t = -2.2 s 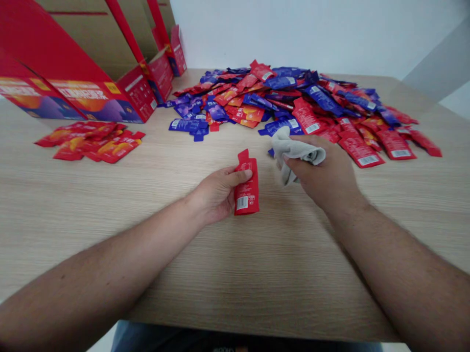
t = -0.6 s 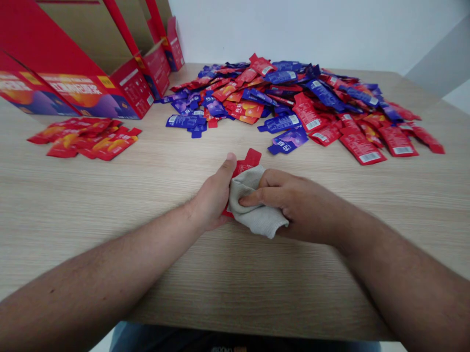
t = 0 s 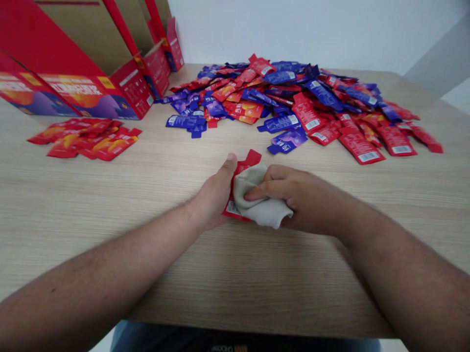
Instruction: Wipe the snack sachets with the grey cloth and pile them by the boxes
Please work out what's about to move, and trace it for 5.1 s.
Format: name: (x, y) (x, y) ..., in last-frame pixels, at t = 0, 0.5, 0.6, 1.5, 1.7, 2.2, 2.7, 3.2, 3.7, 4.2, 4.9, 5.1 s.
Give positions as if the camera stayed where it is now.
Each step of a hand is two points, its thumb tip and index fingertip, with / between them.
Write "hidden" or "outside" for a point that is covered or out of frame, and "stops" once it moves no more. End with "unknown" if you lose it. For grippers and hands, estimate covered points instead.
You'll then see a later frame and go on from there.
grey cloth: (260, 198) (255, 208) (263, 190) (256, 182) (258, 208) (255, 208) (256, 177) (265, 168) (261, 190) (275, 163) (263, 167) (262, 169)
red snack sachet: (241, 188) (241, 187) (242, 190) (241, 192) (241, 189) (242, 189) (241, 195) (243, 194) (241, 193) (224, 179) (114, 146) (114, 146)
left hand: (233, 157)/(267, 172) (236, 156)/(268, 170) (237, 156)/(267, 172) (234, 155)/(266, 173) (237, 156)/(269, 175) (237, 152)/(269, 177) (234, 153)/(267, 175) (233, 152)/(266, 176) (235, 152)/(268, 176) (239, 178)/(244, 168) unknown
right hand: (262, 213)/(244, 201) (258, 223)/(239, 211) (265, 205)/(250, 190) (257, 198)/(243, 180) (265, 224)/(243, 214) (261, 225)/(240, 213) (258, 195)/(245, 177) (267, 183)/(256, 166) (266, 205)/(249, 190) (275, 173)/(264, 157) (269, 178)/(256, 161) (268, 180)/(254, 162)

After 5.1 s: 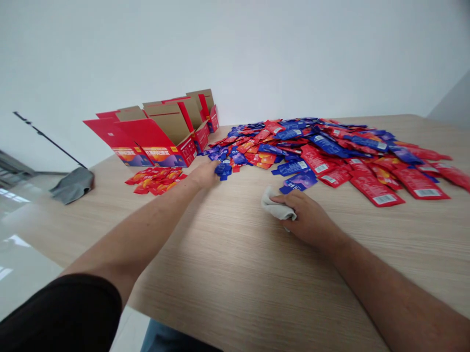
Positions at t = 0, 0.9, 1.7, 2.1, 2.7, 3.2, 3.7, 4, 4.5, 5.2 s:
grey cloth: (275, 206) (279, 202) (265, 223) (269, 220) (275, 204) (267, 221) (260, 234) (261, 232) (271, 216) (265, 224)
purple snack sachet: (221, 170) (236, 192) (257, 211) (258, 218) (260, 218) (257, 212) (257, 210) (255, 208) (252, 206) (258, 209)
left hand: (218, 178)/(220, 165) (238, 184)/(242, 182) (257, 190)/(275, 203) (258, 188)/(277, 206) (256, 189)/(279, 211) (253, 186)/(280, 199) (250, 186)/(274, 197) (248, 183)/(268, 197) (249, 187)/(262, 194) (252, 185)/(278, 197)
right hand: (281, 217)/(268, 200) (282, 210)/(271, 195) (269, 231)/(255, 213) (271, 225)/(259, 207) (275, 218)/(265, 200) (269, 234)/(255, 217) (265, 240)/(251, 223) (268, 240)/(253, 224) (272, 233)/(260, 215) (268, 230)/(258, 211)

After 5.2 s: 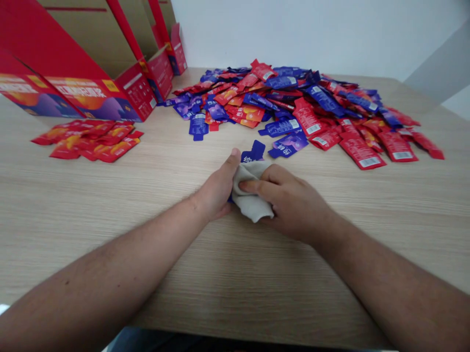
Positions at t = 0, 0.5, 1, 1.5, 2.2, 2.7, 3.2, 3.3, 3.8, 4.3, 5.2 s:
grey cloth: (251, 193) (266, 168) (256, 181) (270, 165) (264, 170) (265, 171) (256, 184) (265, 172) (264, 171) (263, 172) (255, 190)
purple snack sachet: (245, 176) (248, 182) (247, 184) (248, 182) (248, 186) (241, 174) stops
left hand: (237, 144)/(268, 161) (241, 147)/(270, 166) (240, 145)/(268, 164) (241, 147)/(269, 169) (242, 148)/(268, 168) (235, 147)/(259, 155) (236, 152)/(255, 157) (238, 153)/(258, 160) (236, 152)/(258, 159) (235, 152)/(257, 159) (236, 152)/(261, 157)
right hand: (255, 199)/(243, 179) (261, 188)/(252, 166) (260, 192)/(249, 169) (266, 181)/(257, 159) (265, 183)/(255, 161) (264, 190)/(252, 170) (262, 196)/(248, 178) (264, 189)/(253, 170) (266, 185)/(257, 164) (265, 186)/(256, 165) (259, 202)/(247, 181)

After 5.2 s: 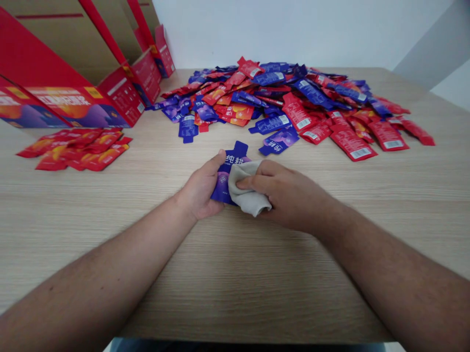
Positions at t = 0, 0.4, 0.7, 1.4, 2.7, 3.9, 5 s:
grey cloth: (248, 190) (249, 188) (250, 182) (247, 180) (257, 163) (250, 172) (259, 163)
purple snack sachet: (229, 176) (230, 175) (230, 175) (233, 177) (237, 181) stops
left hand: (226, 152)/(251, 155) (226, 152)/(251, 158) (226, 151)/(250, 157) (226, 151)/(255, 159) (230, 149)/(258, 164) (229, 147)/(257, 162) (232, 149)/(260, 167)
right hand: (252, 201)/(238, 181) (253, 202)/(238, 184) (253, 196)/(240, 177) (247, 198)/(235, 176) (254, 183)/(242, 160) (252, 187)/(240, 164) (256, 181)/(246, 158)

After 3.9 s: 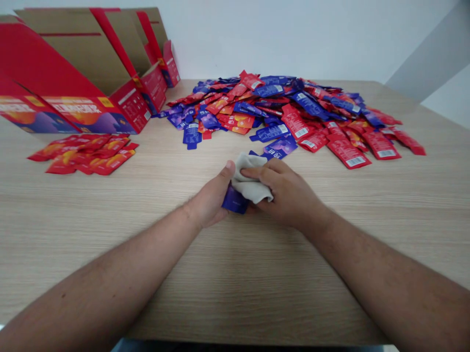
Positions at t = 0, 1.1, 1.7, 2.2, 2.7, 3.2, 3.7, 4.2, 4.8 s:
grey cloth: (251, 179) (260, 170) (259, 171) (253, 182) (260, 169) (252, 181) (261, 167) (242, 202) (241, 204)
left hand: (232, 155)/(258, 169) (235, 157)/(261, 174) (235, 157)/(260, 175) (235, 157)/(260, 172) (237, 158)/(261, 176) (235, 156)/(260, 174) (237, 158)/(260, 179) (232, 155)/(262, 172) (229, 152)/(262, 172)
right hand: (254, 193)/(242, 171) (257, 188)/(248, 166) (257, 188)/(247, 167) (255, 191)/(244, 168) (258, 188)/(248, 165) (255, 191)/(244, 168) (260, 188)/(249, 165) (245, 211)/(232, 191) (245, 214)/(230, 194)

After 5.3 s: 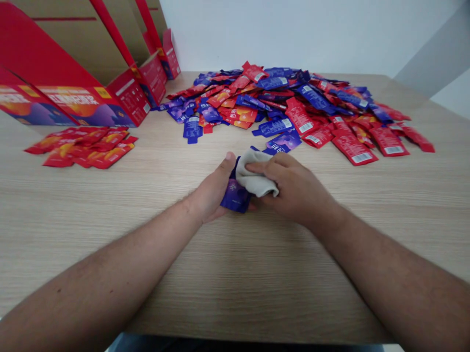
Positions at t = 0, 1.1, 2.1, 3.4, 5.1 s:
grey cloth: (255, 175) (259, 170) (256, 169) (251, 187) (254, 181)
right hand: (254, 194)/(242, 171) (261, 183)/(250, 161) (257, 185)/(246, 164) (251, 203)/(240, 180) (251, 201)/(243, 178)

